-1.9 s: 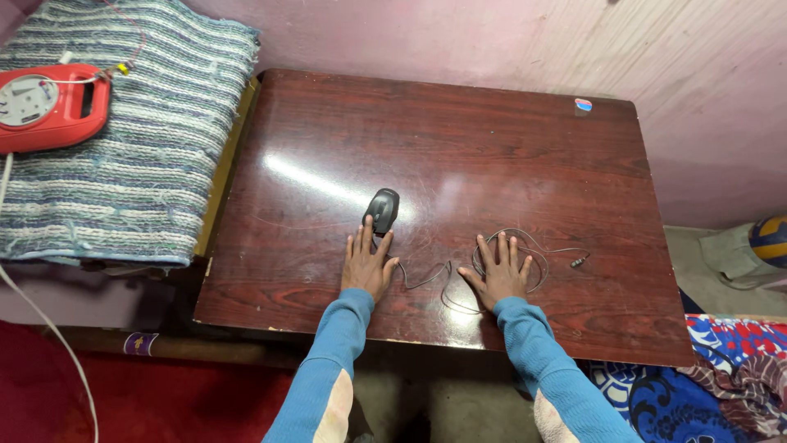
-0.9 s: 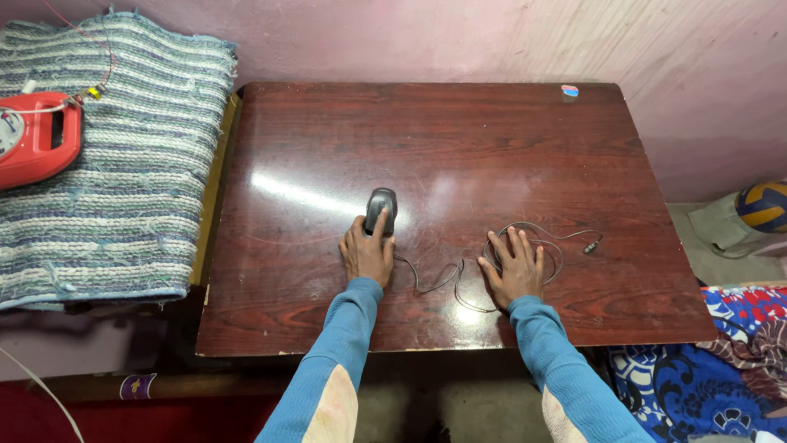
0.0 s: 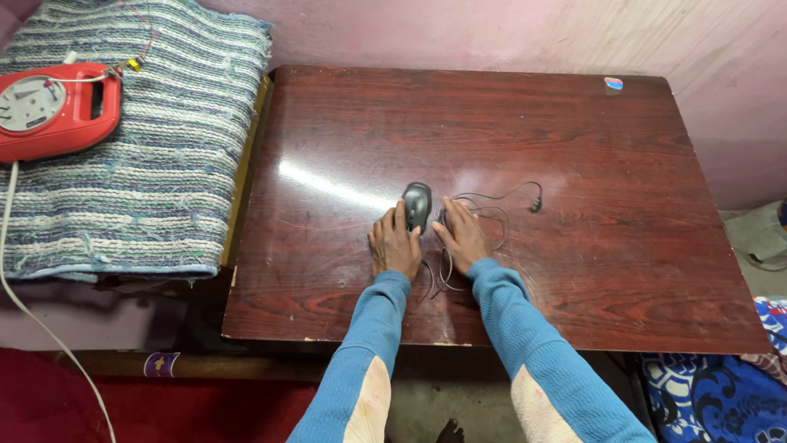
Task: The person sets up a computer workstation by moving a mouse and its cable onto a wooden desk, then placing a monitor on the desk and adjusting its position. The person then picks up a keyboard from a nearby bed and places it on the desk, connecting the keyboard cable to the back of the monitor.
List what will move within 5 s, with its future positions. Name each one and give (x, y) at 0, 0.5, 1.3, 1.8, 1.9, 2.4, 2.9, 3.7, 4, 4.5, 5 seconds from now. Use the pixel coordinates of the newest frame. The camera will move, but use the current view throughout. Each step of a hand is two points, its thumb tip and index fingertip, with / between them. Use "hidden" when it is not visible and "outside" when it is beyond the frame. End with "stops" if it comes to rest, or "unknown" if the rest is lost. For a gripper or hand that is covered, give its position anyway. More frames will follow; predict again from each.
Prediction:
black wired mouse with cable: (416, 207) (422, 208) (397, 210) (346, 217) (325, 219) (293, 223) stops
left hand: (417, 229)/(398, 200) (412, 234)/(403, 201) (417, 235)/(413, 213) (366, 238)/(361, 217) (348, 242)/(341, 219) (313, 252)/(304, 226) (312, 251)/(305, 225) (317, 252)/(310, 228) stops
right hand: (434, 226)/(447, 198) (413, 226)/(429, 184) (447, 214)/(466, 183) (393, 237)/(413, 209) (371, 241)/(391, 211) (367, 245)/(373, 212) (438, 250)/(460, 220) (441, 250)/(463, 222) (442, 254)/(461, 229) (447, 256)/(464, 232) (450, 255)/(467, 234)

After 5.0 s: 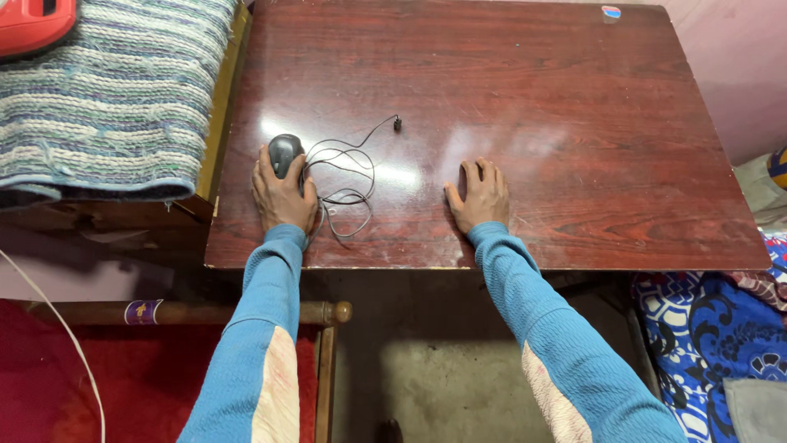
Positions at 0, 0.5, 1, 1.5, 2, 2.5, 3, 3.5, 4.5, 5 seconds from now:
black wired mouse with cable: (285, 158) (247, 165) (235, 173) (238, 178) (238, 178) (238, 178) (238, 178) (238, 178) (238, 178) hidden
left hand: (309, 182)/(303, 158) (266, 188)/(268, 161) (274, 179)/(258, 159) (336, 184)/(301, 145) (436, 216)/(422, 175) (448, 218)/(428, 180) (503, 216)/(486, 179) (528, 235)/(511, 198) (548, 239)/(532, 199) (687, 277)/(675, 232)
right hand: (448, 185)/(466, 162) (448, 187)/(466, 164) (446, 186)/(465, 163) (448, 186)/(466, 163) (447, 185)/(465, 163) (463, 217)/(472, 188) (578, 239)/(604, 211) (587, 247)/(616, 218) (610, 251)/(643, 224) (757, 326)/outside

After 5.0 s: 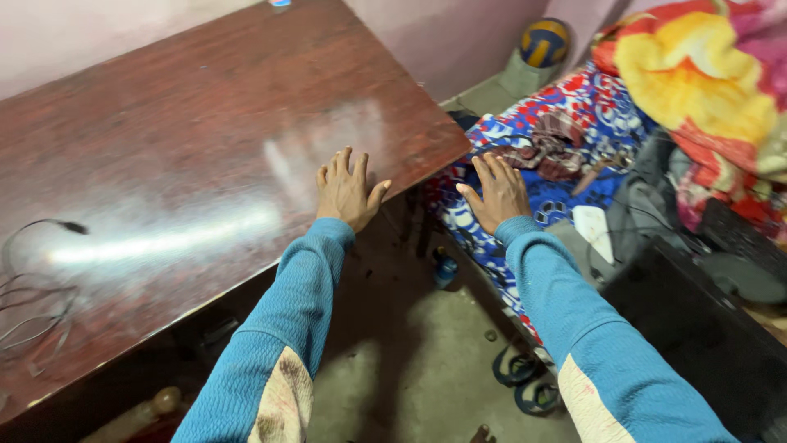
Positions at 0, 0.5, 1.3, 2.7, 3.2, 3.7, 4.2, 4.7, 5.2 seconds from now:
widescreen monitor with round grey stand: (695, 351) (695, 351) (695, 351) (657, 306) (653, 307) (646, 302) (657, 274) (649, 263) (775, 227)
left hand: (387, 184)/(362, 154) (521, 187)/(500, 150) (623, 250)/(610, 214) (585, 263)/(569, 239) (585, 251)/(566, 241) (602, 231)/(580, 234) (638, 213)/(631, 212) (663, 263)/(636, 231) (707, 237)/(708, 179)
right hand: (460, 187)/(478, 157) (590, 216)/(615, 192) (706, 319)/(740, 309) (666, 366)/(727, 384) (675, 369)/(692, 389) (692, 380)/(669, 402) (679, 365)/(660, 382) (666, 359)/(649, 364) (744, 269)/outside

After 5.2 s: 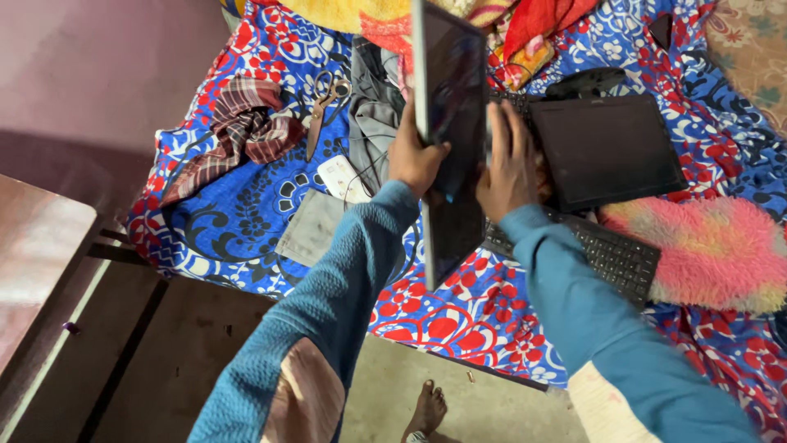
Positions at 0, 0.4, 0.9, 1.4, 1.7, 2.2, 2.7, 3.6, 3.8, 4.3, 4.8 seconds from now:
widescreen monitor with round grey stand: (453, 141) (426, 184) (416, 190) (424, 217) (417, 221) (414, 212) (413, 205) (417, 202) (418, 200) (419, 201) (425, 203)
left hand: (446, 149)/(412, 93) (456, 155)/(474, 120) (420, 194)/(405, 174) (412, 215)/(401, 197) (390, 225)/(370, 211) (389, 219)/(368, 202) (389, 201)/(372, 183) (392, 194)/(381, 174) (394, 197)/(379, 177) (393, 194)/(382, 176) (402, 197)/(384, 182)
right hand: (485, 166)/(498, 105) (491, 144)/(481, 107) (479, 175)/(487, 145) (470, 198)/(475, 168) (465, 198)/(470, 169) (461, 191)/(470, 161) (459, 192)/(473, 166) (464, 191)/(481, 163) (466, 189)/(484, 165) (466, 192)/(483, 166) (471, 193)/(489, 166)

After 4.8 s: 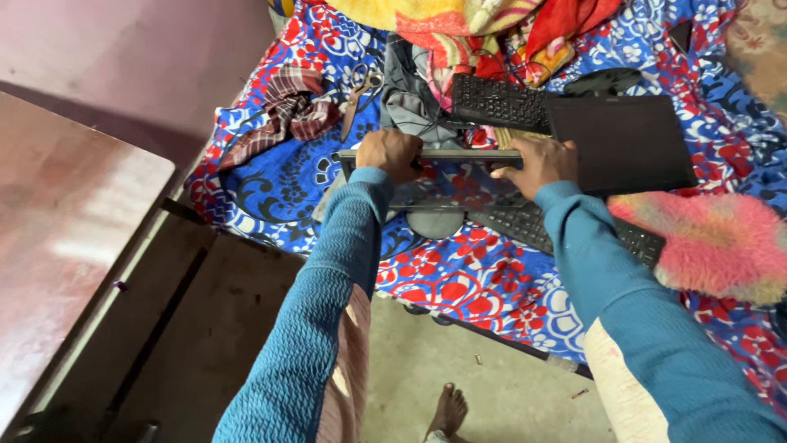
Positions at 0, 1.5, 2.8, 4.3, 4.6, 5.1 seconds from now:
widescreen monitor with round grey stand: (445, 182) (135, 182) outside outside outside outside
left hand: (423, 175)/(408, 160) (54, 202)/(15, 165) outside outside outside outside
right hand: (490, 176)/(509, 152) (202, 122)/(199, 88) outside outside outside outside

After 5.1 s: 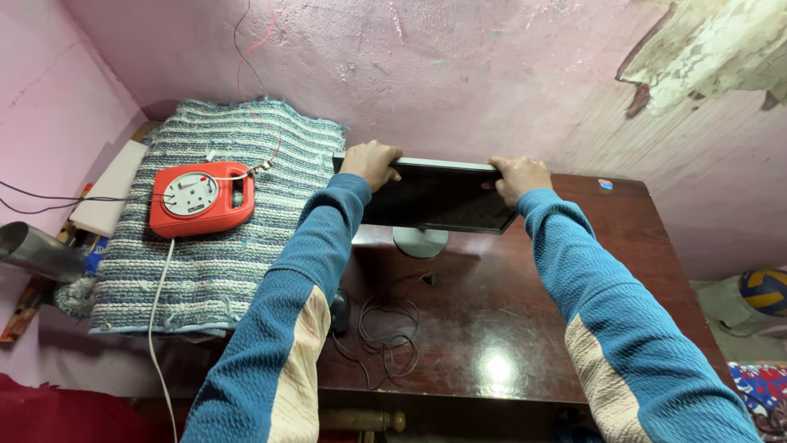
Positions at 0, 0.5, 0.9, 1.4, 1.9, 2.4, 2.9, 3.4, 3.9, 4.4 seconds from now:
widescreen monitor with round grey stand: (433, 197) (442, 191) (441, 185) (432, 185) (416, 173) (421, 163) (424, 151) stops
left hand: (398, 179)/(395, 162) (404, 164)/(397, 147) (366, 156)/(359, 132) (348, 147)/(349, 133) (338, 135)/(338, 121) (337, 131)/(339, 116) (341, 119)/(341, 105) (350, 111)/(350, 94) (352, 111)/(356, 99) (367, 119)/(358, 88)
right hand: (500, 180)/(490, 168) (530, 174)/(525, 155) (527, 172)/(525, 160) (525, 166)/(518, 155) (511, 152)/(502, 139) (526, 149)/(521, 138) (526, 135)/(522, 127) (524, 130)/(520, 117) (525, 130)/(521, 118) (503, 136)/(519, 106)

